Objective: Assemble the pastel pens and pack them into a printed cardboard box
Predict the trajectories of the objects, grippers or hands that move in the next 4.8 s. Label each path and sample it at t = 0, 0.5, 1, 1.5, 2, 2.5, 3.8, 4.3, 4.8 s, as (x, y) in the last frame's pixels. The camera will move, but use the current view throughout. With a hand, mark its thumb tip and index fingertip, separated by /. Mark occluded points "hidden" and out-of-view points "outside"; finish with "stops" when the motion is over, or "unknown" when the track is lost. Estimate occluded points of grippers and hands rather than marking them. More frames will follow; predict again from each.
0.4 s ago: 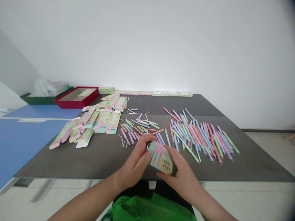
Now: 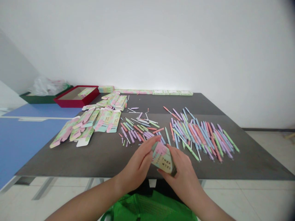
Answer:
printed pastel cardboard box: (162, 157) (161, 156) (164, 150) (165, 149) (162, 150) (156, 152) (153, 147) stops
left hand: (152, 152)/(160, 139) (146, 145)/(155, 133) (145, 143)/(150, 135) (144, 142)/(149, 133) (145, 155)/(148, 137) (151, 160)/(154, 134) (150, 157)/(153, 144) (151, 160)/(153, 146) (157, 160)/(157, 145)
right hand: (163, 169)/(166, 148) (163, 167)/(166, 145) (189, 156)/(194, 139) (191, 154)/(182, 144) (178, 169)/(176, 150) (172, 174)/(175, 150) (177, 159)/(176, 145) (177, 156)/(173, 148) unknown

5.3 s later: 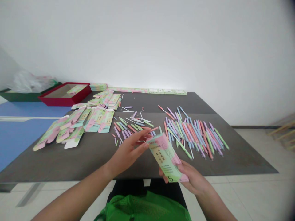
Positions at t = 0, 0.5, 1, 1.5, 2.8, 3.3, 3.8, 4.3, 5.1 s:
printed pastel cardboard box: (166, 158) (167, 164) (170, 166) (158, 146) (164, 148) (165, 150) (163, 147) (161, 146) (161, 146)
pastel blue pen: hidden hidden hidden hidden (189, 132) (166, 141) hidden hidden hidden
left hand: (149, 145)/(151, 131) (153, 140)/(157, 147) (157, 152)/(163, 144) (158, 137)/(158, 135) (168, 149)/(169, 143) (170, 150)/(169, 148) (167, 148)/(167, 141) (164, 147)/(165, 141) (165, 146)/(165, 141)
right hand: (176, 165)/(161, 163) (182, 173)/(163, 171) (182, 172)/(161, 173) (191, 145)/(190, 143) (219, 128)/(210, 120) (169, 142)/(163, 136) (204, 126)/(202, 125) (192, 141)/(191, 135) (200, 139)/(201, 140)

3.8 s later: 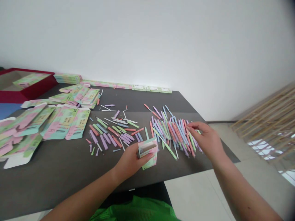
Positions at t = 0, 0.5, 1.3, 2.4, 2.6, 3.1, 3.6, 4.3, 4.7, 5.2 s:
pastel purple pen: hidden hidden hidden hidden hidden (182, 126) (178, 149) (146, 150) (151, 150) hidden
left hand: (152, 154)/(153, 145) (149, 153)/(150, 146) (150, 152)/(151, 146) (149, 153)/(150, 145) (149, 153)/(150, 146) (150, 154)/(152, 145) (153, 160)/(156, 149) (153, 156)/(154, 150) (155, 158)/(155, 154) (153, 155)/(153, 146)
right hand: (189, 128)/(187, 127) (177, 141)/(175, 135) (184, 138)/(185, 139) (177, 139)/(180, 139) (176, 140)/(179, 139) (189, 130)/(188, 130) (208, 149)/(201, 144) (182, 132)/(180, 131) (151, 145)/(145, 144) (184, 133)/(183, 129)

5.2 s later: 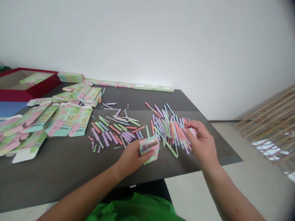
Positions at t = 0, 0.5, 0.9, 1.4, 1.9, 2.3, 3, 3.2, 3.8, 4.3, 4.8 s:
printed pastel cardboard box: (149, 150) (149, 149) (149, 150) (153, 150) (155, 152) (153, 152) (153, 151) (153, 151) (156, 157) (155, 156) (154, 154)
coral pen: hidden hidden hidden (192, 132) (185, 154) hidden hidden hidden hidden hidden hidden
left hand: (153, 152)/(154, 144) (152, 151)/(154, 144) (152, 151)/(154, 144) (154, 156)/(156, 149) (157, 159)/(159, 149) (156, 158)/(159, 149) (155, 157)/(158, 147) (155, 157)/(158, 147) (159, 163)/(161, 151) (157, 161)/(159, 149) (156, 159)/(157, 147)
right hand: (185, 131)/(183, 127) (178, 145)/(172, 141) (176, 146)/(171, 143) (210, 139)/(214, 134) (199, 157)/(198, 151) (185, 144)/(183, 140) (192, 145)/(190, 145) (194, 143)/(193, 142) (192, 140)/(192, 140) (191, 139)/(192, 139) (180, 141)/(179, 141)

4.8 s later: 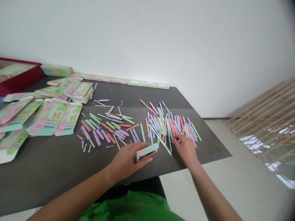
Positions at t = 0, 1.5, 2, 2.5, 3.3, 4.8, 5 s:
printed pastel cardboard box: (147, 152) (148, 151) (148, 151) (146, 150) (139, 145) (140, 147) (140, 147)
left hand: (149, 158)/(151, 146) (150, 158)/(152, 149) (151, 158)/(152, 149) (150, 156)/(153, 148) (143, 148)/(144, 140) stops

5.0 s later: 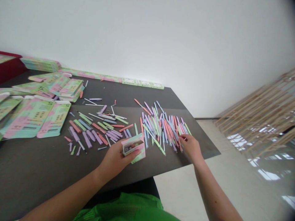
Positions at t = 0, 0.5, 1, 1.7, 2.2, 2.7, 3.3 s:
printed pastel cardboard box: (134, 149) (134, 149) (139, 152) (139, 152) (138, 152) (138, 152) (140, 155)
pastel pink pen: hidden hidden (175, 135) (170, 132) (181, 127) (181, 132) (187, 136)
left hand: (139, 151)/(140, 142) (139, 152)/(141, 143) (142, 158)/(144, 148) (141, 158)/(144, 147) (141, 158)/(144, 148) (141, 157)/(145, 148) (143, 161)/(145, 148)
right hand: (181, 138)/(180, 138) (177, 143)/(177, 145) (180, 142)/(182, 143) (181, 142)/(180, 149) (193, 138)/(190, 136) (196, 140)/(194, 136) (204, 145)/(203, 141)

